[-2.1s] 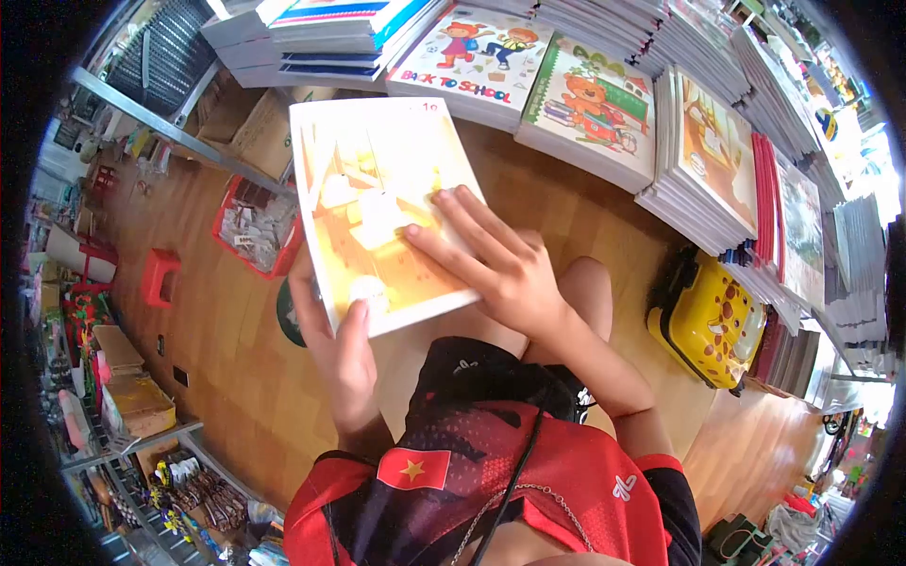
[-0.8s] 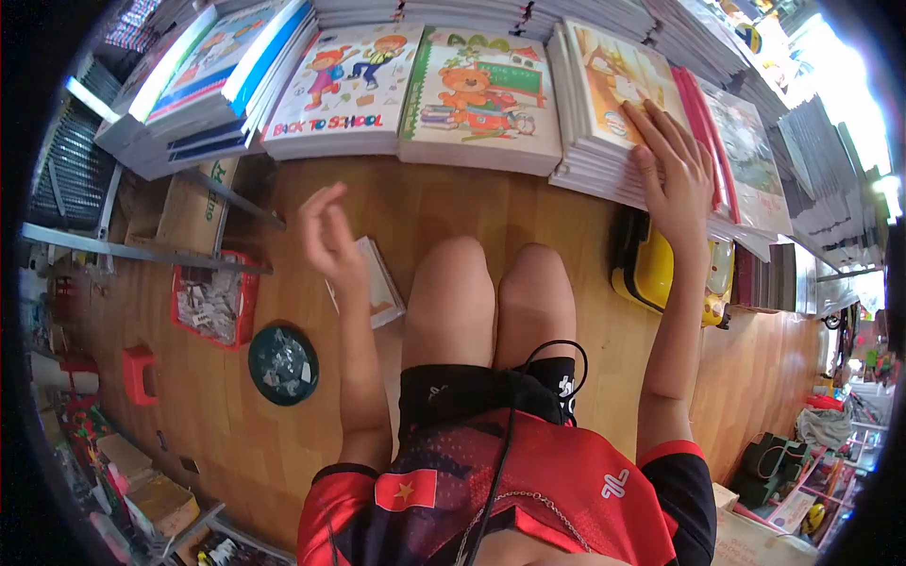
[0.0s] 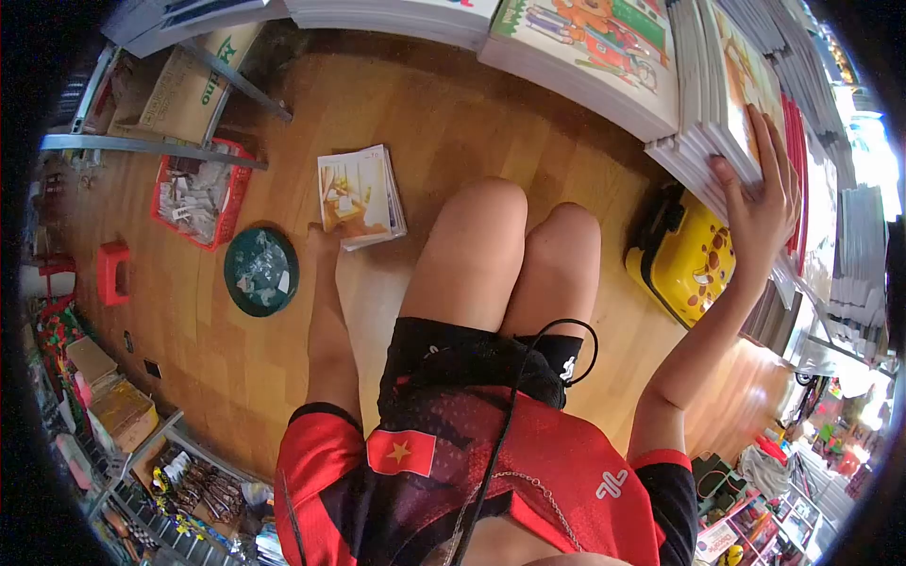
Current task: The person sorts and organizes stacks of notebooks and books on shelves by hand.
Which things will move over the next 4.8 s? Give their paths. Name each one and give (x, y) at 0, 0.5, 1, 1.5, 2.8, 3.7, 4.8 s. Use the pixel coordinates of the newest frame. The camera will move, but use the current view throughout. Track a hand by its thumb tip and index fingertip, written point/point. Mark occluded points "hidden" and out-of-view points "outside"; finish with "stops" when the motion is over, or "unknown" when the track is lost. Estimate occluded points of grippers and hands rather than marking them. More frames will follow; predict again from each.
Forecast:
yellow-orange notebook pack: (354, 194) (274, 174) (689, 118) (778, 125) (756, 95) (756, 95) hidden
white and blue notebook pack: hidden hidden (388, 239) (388, 239) (342, 199) (408, 189) (811, 139)
left hand: (334, 228)/(315, 224) (309, 279)/(270, 273) (555, 262)/(517, 121) (578, 102)/(606, 59) (320, 235)/(314, 232) (278, 309)/(279, 260) (569, 96)/(589, 42)
right hand: (715, 154)/(752, 110) (716, 195)/(799, 131) (694, 250)/(686, 205) (771, 214)/(783, 157) (778, 163)/(763, 118) (435, 275)/(363, 235) (759, 161)/(782, 123)

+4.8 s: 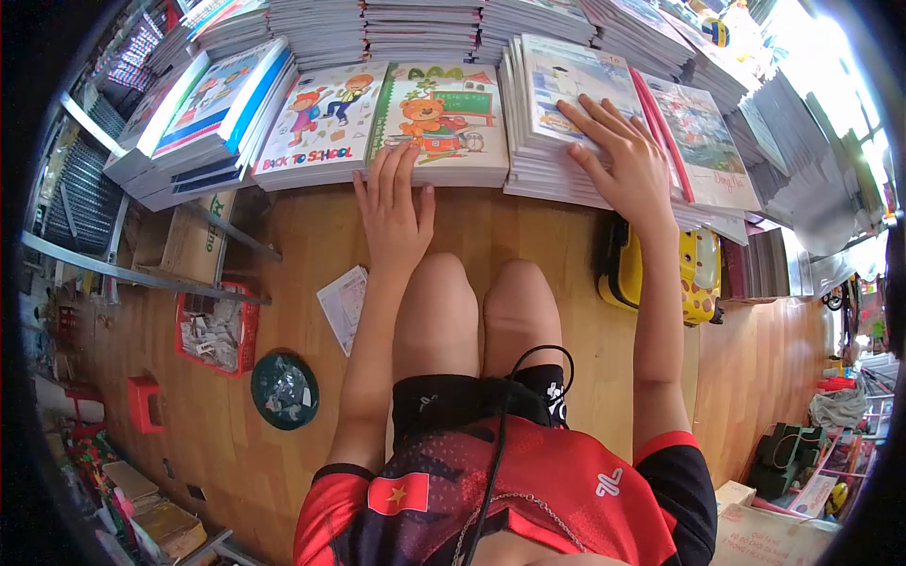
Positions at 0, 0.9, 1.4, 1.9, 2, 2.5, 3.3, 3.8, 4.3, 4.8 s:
white and blue notebook pack: (583, 96) (553, 99) (553, 99) (553, 99) (553, 99) hidden hidden hidden hidden hidden
pink notebook pack: (347, 307) (357, 312) (342, 306) (335, 285) (320, 283) (560, 121) (584, 92) stops
pink notebook pack: hidden hidden hidden hidden hidden (341, 293) (341, 293) (355, 310) (351, 321) (308, 320)
left hand: (425, 186)/(416, 147) (361, 346)/(344, 348) (330, 333)/(321, 329) (309, 360)/(300, 340) (287, 385)/(284, 343) (487, 147)/(477, 127) (537, 93)/(523, 78) (345, 326)/(332, 325) (347, 348)/(334, 347) (309, 371)/(293, 359)
right hand: (565, 146)/(568, 104) (570, 127)/(562, 102) (563, 140)/(554, 114) (382, 299)/(380, 293) (384, 300)/(381, 292) (639, 147)/(631, 134) (595, 142)/(606, 114) (592, 133)/(588, 109) (595, 134)/(594, 111) (599, 133)/(599, 107)

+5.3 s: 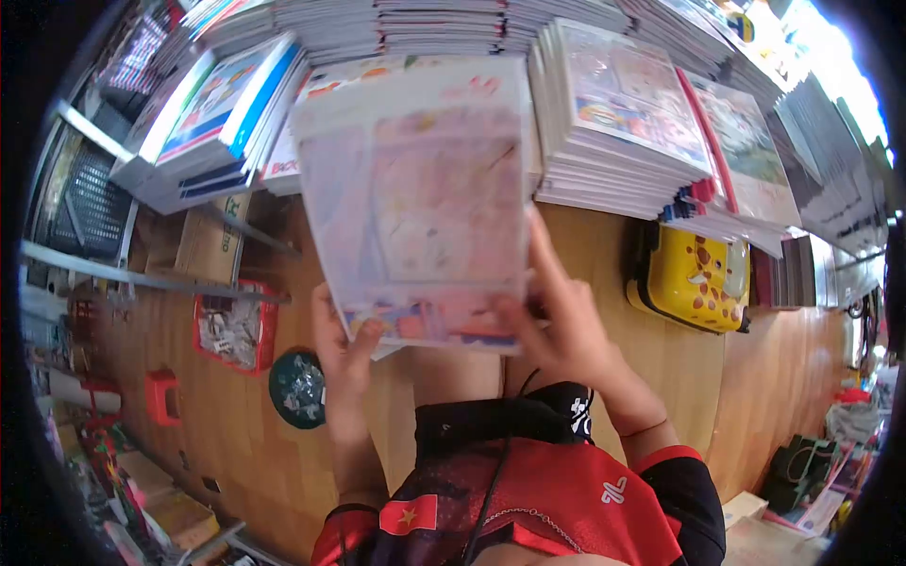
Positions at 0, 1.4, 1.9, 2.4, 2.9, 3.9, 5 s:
pink notebook pack: (418, 212) (629, 91) (629, 91) (629, 91) (629, 91) hidden hidden
green notebook pack: (383, 306) (383, 306) (382, 317) (362, 316) (327, 323) (643, 119) (628, 79)
left hand: (374, 327)/(333, 271) (354, 291)/(350, 287) (379, 346)/(363, 349) (359, 346)/(342, 346) (281, 358)/(267, 359) (625, 193)/(620, 142) (380, 343)/(361, 347)
right hand: (498, 301)/(519, 211) (622, 154)/(646, 109) (634, 143)/(640, 108) (632, 145)/(638, 110) (613, 193)/(607, 140) (685, 205)/(667, 154) (657, 140)/(655, 108)

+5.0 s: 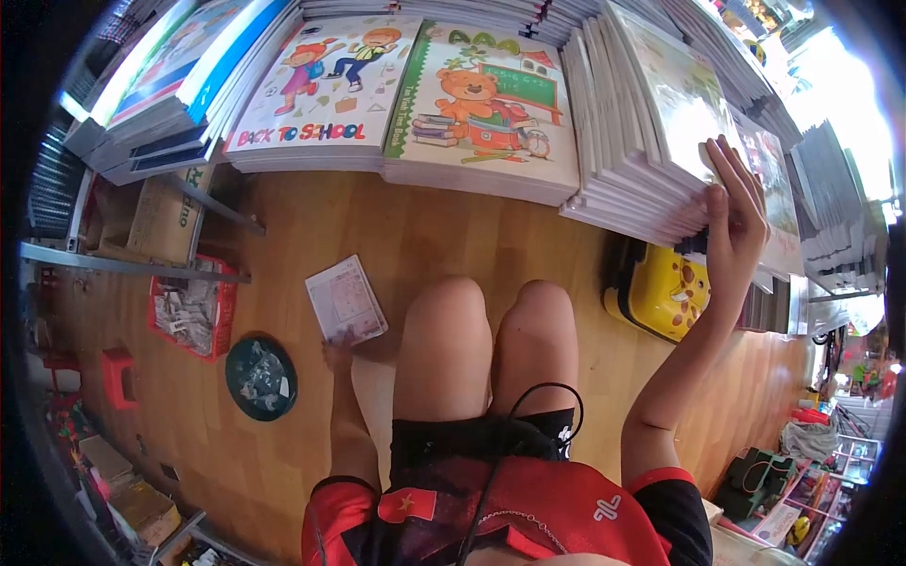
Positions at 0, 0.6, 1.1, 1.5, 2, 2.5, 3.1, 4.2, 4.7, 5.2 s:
pink notebook pack: (347, 300) (336, 302) (349, 335) (629, 163) (695, 116) (694, 102) stops
pink notebook pack: hidden (379, 342) (379, 342) (379, 342) (379, 342) (379, 342) (347, 300) (333, 320) (433, 156) (834, 247)
left hand: (344, 333)/(324, 336) (329, 339)/(318, 337) (280, 417)/(266, 384) (530, 262)/(483, 154) (700, 203)/(656, 118) (420, 220)/(431, 203) (344, 335)/(323, 349) (298, 330)/(282, 312) unknown
right hand: (712, 180)/(714, 145) (715, 186)/(719, 149) (723, 189)/(729, 151) (815, 229)/(831, 194) (735, 214)/(754, 181) (746, 198)/(757, 169) (731, 193)/(741, 164) (736, 197)/(749, 170) (742, 209)/(759, 180) (771, 237)/(809, 202)

